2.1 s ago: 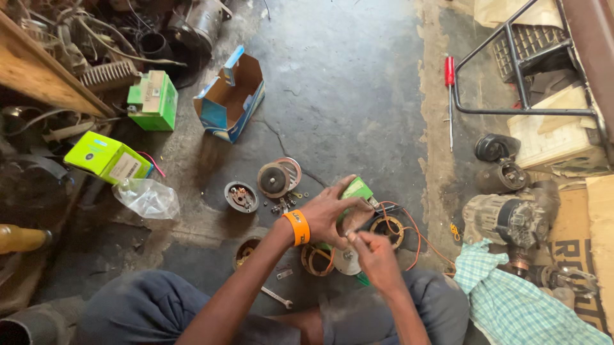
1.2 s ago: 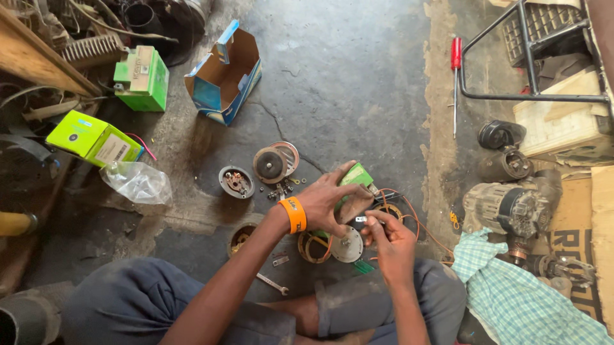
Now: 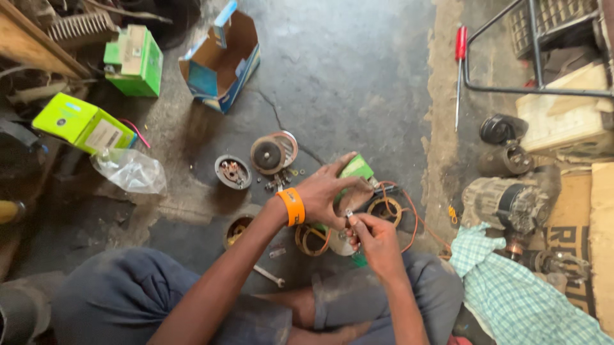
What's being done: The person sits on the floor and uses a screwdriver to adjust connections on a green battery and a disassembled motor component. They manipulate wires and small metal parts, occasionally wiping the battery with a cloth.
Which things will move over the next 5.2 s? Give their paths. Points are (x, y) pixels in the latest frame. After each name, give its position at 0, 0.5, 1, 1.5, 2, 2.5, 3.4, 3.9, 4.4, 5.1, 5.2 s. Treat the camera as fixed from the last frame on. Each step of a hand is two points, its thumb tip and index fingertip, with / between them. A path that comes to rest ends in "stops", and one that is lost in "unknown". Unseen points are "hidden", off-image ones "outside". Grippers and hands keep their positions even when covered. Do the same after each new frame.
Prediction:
small silver metal contact strip: (349, 215) (367, 211) (355, 199) (355, 197) (344, 206) (356, 200) (364, 201) (354, 204) (348, 206) (345, 206) (355, 201)
right hand: (355, 217)/(348, 220) (374, 217)/(363, 208) (363, 210)/(364, 205) (361, 208)/(358, 219) (352, 215)/(351, 222) (362, 212)/(359, 219) (371, 216)/(369, 207) (367, 213)/(368, 204) (355, 215)/(351, 222) (354, 214)/(350, 223) (359, 210)/(356, 219)

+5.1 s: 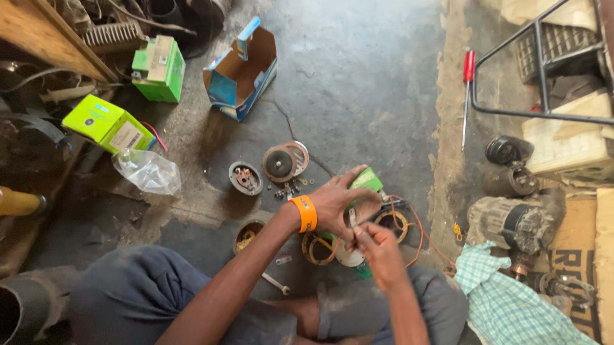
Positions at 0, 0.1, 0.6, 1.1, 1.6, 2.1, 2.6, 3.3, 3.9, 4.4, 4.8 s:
small silver metal contact strip: (352, 218) (362, 213) (360, 216) (363, 219) (369, 215) (369, 220) (375, 219) (377, 232) (358, 224) (355, 228) (363, 224)
right hand: (361, 226)/(357, 234) (366, 223)/(362, 231) (368, 220)/(362, 228) (368, 223)/(363, 228) (366, 226)/(362, 236) (370, 229)/(376, 213) (376, 228)/(378, 216) (377, 226)/(374, 213) (364, 226)/(358, 234) (362, 229)/(356, 232) (365, 226)/(360, 236)

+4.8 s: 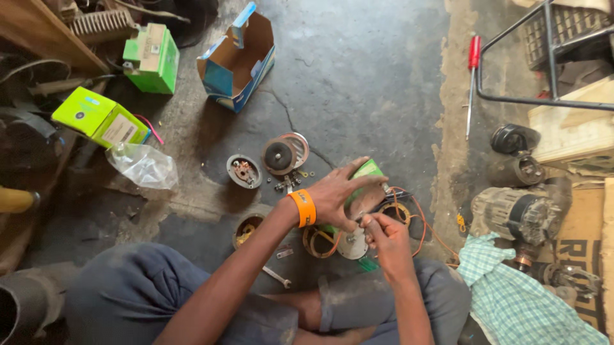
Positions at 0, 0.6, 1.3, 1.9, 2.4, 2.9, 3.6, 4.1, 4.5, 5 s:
small silver metal contact strip: (363, 218) (374, 204) (369, 211) hidden hidden hidden (360, 204) (355, 202) (372, 197) (382, 203)
left hand: (351, 229)/(381, 182) (355, 226)/(380, 196) (354, 227)/(379, 194) (338, 224)/(359, 185) unknown
right hand: (365, 219)/(359, 229) (373, 210)/(367, 222) (373, 213)/(367, 223) (344, 189)/(336, 192) (311, 153)/(305, 157) (374, 196)/(367, 197) (370, 207)/(366, 217) (367, 202)/(362, 212) (375, 202)/(373, 198) (381, 203)/(378, 197)

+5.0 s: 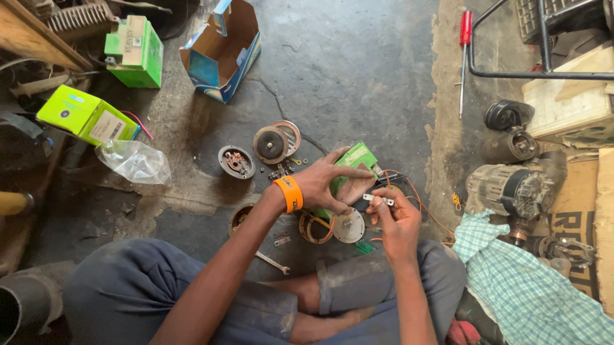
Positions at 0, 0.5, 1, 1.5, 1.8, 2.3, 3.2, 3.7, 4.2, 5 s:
small silver metal contact strip: (378, 200) (370, 193) (362, 194) (371, 188) (369, 190) (371, 189) (372, 186) (355, 205) (352, 205) (369, 191)
left hand: (342, 218)/(371, 176) (344, 216)/(370, 175) (347, 209)/(369, 178) (348, 210)/(371, 181) (355, 207)/(373, 182) (347, 210)/(370, 182) stops
right hand: (376, 200)/(374, 194) (372, 198)/(371, 193) (366, 198)/(365, 196) (376, 192)/(370, 200) (369, 194)/(363, 206) (367, 198)/(363, 211) (366, 200)/(361, 209) (362, 203)/(357, 212) (361, 198)/(359, 211) (369, 195)/(365, 208)

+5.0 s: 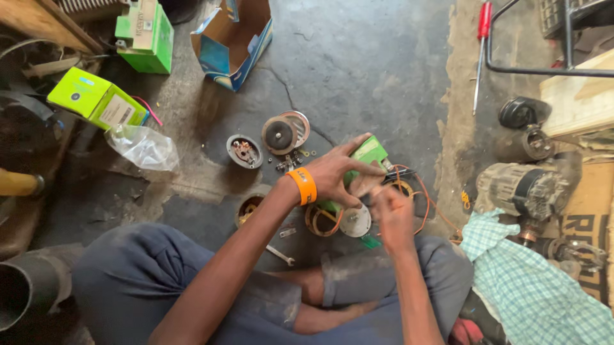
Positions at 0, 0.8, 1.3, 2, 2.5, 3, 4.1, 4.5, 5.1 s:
small silver metal contact strip: (375, 190) (372, 193) (378, 185) (374, 193) (362, 202) (382, 197) (365, 196) (373, 197) (374, 184)
right hand: (375, 194)/(370, 207) (368, 199)/(364, 211) (372, 196)/(369, 209) (371, 201)/(365, 212) (364, 203)/(359, 212) (389, 196)/(375, 202) (370, 201)/(363, 208) (370, 200)/(365, 209) (373, 196)/(369, 210)

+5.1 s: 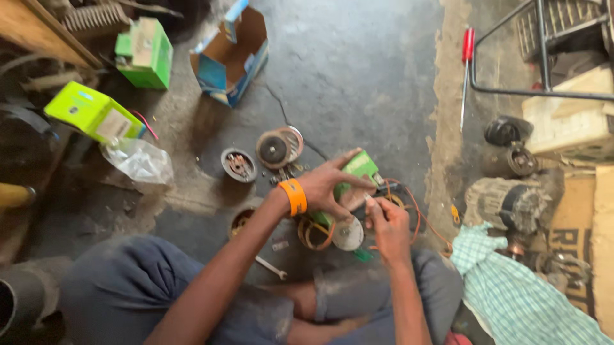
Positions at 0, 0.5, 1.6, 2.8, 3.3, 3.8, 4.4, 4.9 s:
small silver metal contact strip: (366, 196) (369, 194) outside outside outside outside outside outside
red cloth rag: outside outside outside outside (375, 320) (342, 338) outside outside
left hand: (343, 225)/(372, 190) (342, 227)/(373, 190) (359, 224)/(370, 152) outside (340, 309)/(356, 294) outside/(341, 325) (228, 330)/(238, 321) outside
right hand: (365, 209)/(362, 223) (365, 210)/(365, 223) (416, 301)/(470, 287) outside outside outside outside outside

